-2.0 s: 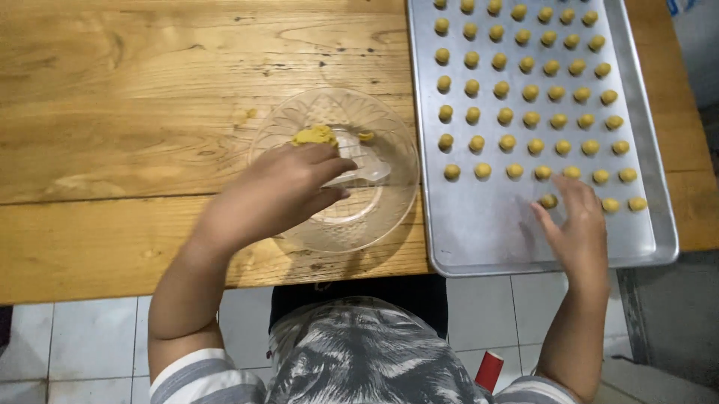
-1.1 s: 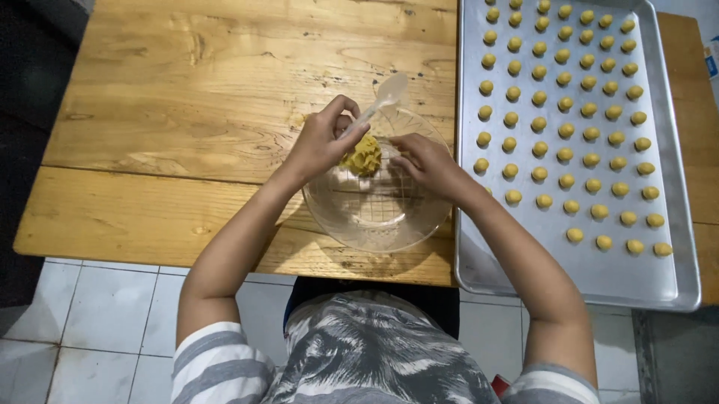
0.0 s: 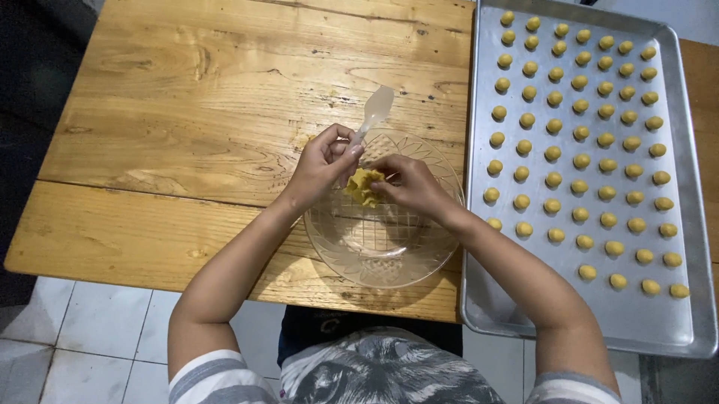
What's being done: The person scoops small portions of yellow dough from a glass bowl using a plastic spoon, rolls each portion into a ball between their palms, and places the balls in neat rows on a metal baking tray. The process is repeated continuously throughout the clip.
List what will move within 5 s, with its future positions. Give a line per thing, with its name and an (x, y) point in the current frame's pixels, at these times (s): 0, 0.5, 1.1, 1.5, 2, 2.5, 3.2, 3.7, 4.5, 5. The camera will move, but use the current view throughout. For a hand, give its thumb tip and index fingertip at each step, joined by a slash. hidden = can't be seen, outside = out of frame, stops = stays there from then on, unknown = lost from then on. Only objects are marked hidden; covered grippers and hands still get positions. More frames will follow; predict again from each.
translucent plastic spoon: (372, 117) (369, 121) (368, 118) (369, 119) (372, 122) (374, 124) (375, 127) (376, 128) stops
left hand: (360, 151)/(358, 144) (360, 153)/(359, 149) (358, 153)/(359, 149) (359, 153)/(359, 151) (359, 154)/(361, 152) (361, 157)/(363, 155) stops
right hand: (370, 191)/(371, 166) (375, 198)/(368, 174) (376, 197)/(371, 184) (379, 202)/(374, 187) (380, 205)/(383, 194) (383, 198)/(383, 194) (384, 193)/(378, 182) (385, 192)/(377, 189) (408, 177)/(396, 159) (405, 184)/(397, 176)

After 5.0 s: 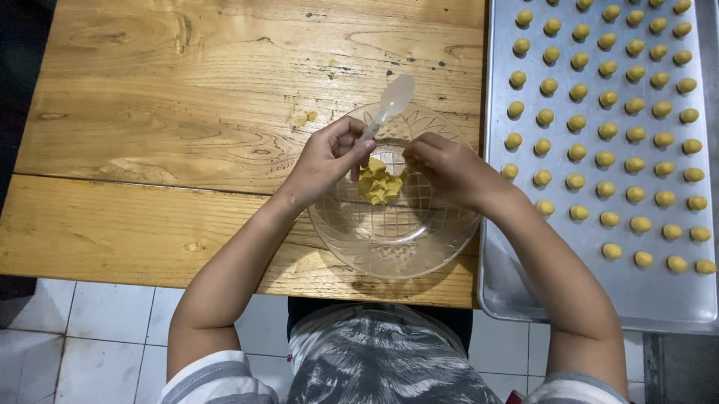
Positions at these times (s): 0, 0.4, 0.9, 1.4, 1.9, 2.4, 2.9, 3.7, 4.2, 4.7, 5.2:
translucent plastic spoon: (388, 108) (388, 108) (388, 107) (390, 110) (391, 112) (391, 114) (391, 113) (391, 114) (394, 118) (411, 175) (407, 203)
small yellow dough portion: (411, 160) (413, 155) (416, 148) (419, 139) (423, 138) (434, 137) (447, 135) (448, 133) (440, 137) (470, 160) (454, 203)
left hand: (372, 146)/(373, 139) (372, 146)/(373, 140) (372, 146)/(375, 139) (373, 149)/(376, 144) (373, 150)/(376, 144) (373, 151)/(376, 144) (373, 152)/(375, 145) (375, 151)/(376, 145) (375, 153)/(378, 146) (391, 200)/(399, 193) (382, 228)/(393, 220)
right hand: (417, 166)/(407, 157) (412, 175)/(404, 177) (414, 183)/(404, 177) (427, 135)/(412, 122) (435, 136)/(410, 119) (419, 157)/(412, 122) (435, 143)/(423, 127) (449, 134)/(433, 123) (443, 146)/(429, 123) (473, 173)/(459, 139) (443, 217)/(444, 185)

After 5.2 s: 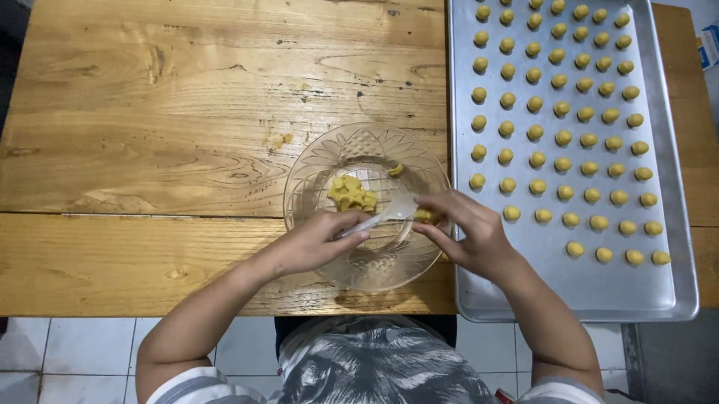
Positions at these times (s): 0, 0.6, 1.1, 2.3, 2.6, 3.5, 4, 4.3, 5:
translucent plastic spoon: (383, 215) (383, 221) (379, 222) (385, 227) (384, 227) (385, 218) (389, 246) stops
small yellow dough portion: (425, 214) (419, 210) (407, 212) (412, 215) (408, 215) (413, 197) (431, 239) hidden hidden
left hand: (360, 241)/(371, 233) (362, 245)/(374, 232) (364, 245)/(374, 231) (369, 245)/(377, 229) (370, 244)/(378, 228) (373, 244)/(379, 223) (398, 292)/(388, 210) (404, 314)/(416, 241) (374, 299)/(383, 248)
right hand: (416, 228)/(414, 199) (416, 215)/(408, 195) (411, 213)/(397, 193) (407, 219)/(399, 208) (414, 209)/(397, 204) (409, 204)/(414, 185) (429, 249)/(430, 228) (388, 319)/(388, 317) (393, 391)/(400, 307)

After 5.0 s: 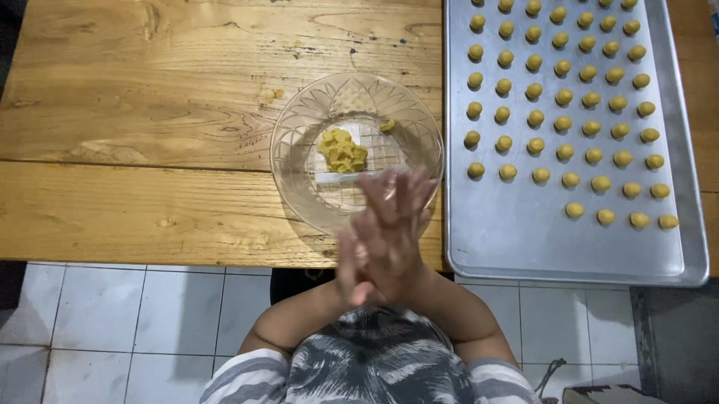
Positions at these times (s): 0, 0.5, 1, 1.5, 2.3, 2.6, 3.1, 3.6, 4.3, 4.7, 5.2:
small yellow dough portion: hidden hidden hidden hidden hidden hidden hidden hidden (368, 218) (388, 216) (406, 216)
left hand: (348, 224)/(361, 178) (463, 199)/(408, 173) (379, 206)/(435, 182) (356, 164)/(319, 183) (384, 211)/(464, 201) (350, 193)/(394, 178) (359, 182)/(355, 168) (343, 210)/(310, 202) (361, 167)/(402, 154) (368, 179)/(414, 154) (410, 218)/(422, 196)
right hand: (359, 301)/(365, 209) (364, 324)/(331, 234) (351, 355)/(300, 279) (357, 328)/(311, 251) (345, 295)/(312, 219) (341, 284)/(316, 213) (342, 267)/(325, 205) (345, 258)/(335, 206) (362, 233)/(360, 197) (379, 219)/(379, 196) (397, 219)/(399, 198)

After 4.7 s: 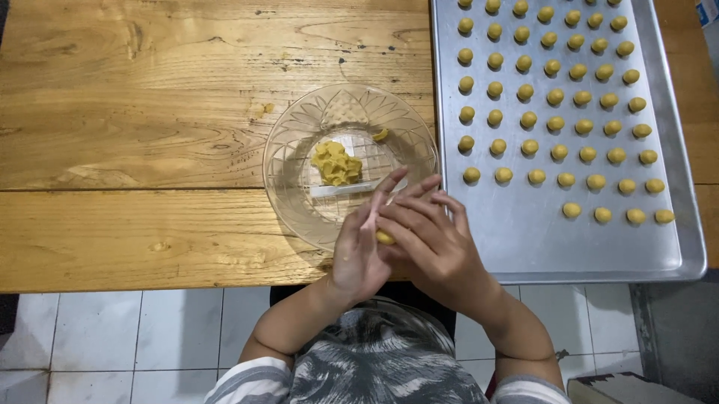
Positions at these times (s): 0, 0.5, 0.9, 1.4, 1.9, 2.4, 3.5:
small yellow dough portion: (385, 237) (404, 235) (404, 236) (408, 242) hidden hidden (579, 209)
left hand: (364, 202)/(408, 171) (407, 235)/(419, 212) (406, 237)/(422, 219) (406, 236)/(424, 219) (406, 247)/(420, 223) (408, 245)/(423, 214) (401, 239)/(402, 182)
right hand: (377, 241)/(375, 219) (395, 240)/(396, 221) (395, 240)/(393, 226) (398, 244)/(398, 227) (401, 251)/(396, 237) (403, 251)/(394, 245) (564, 213)/(578, 198)

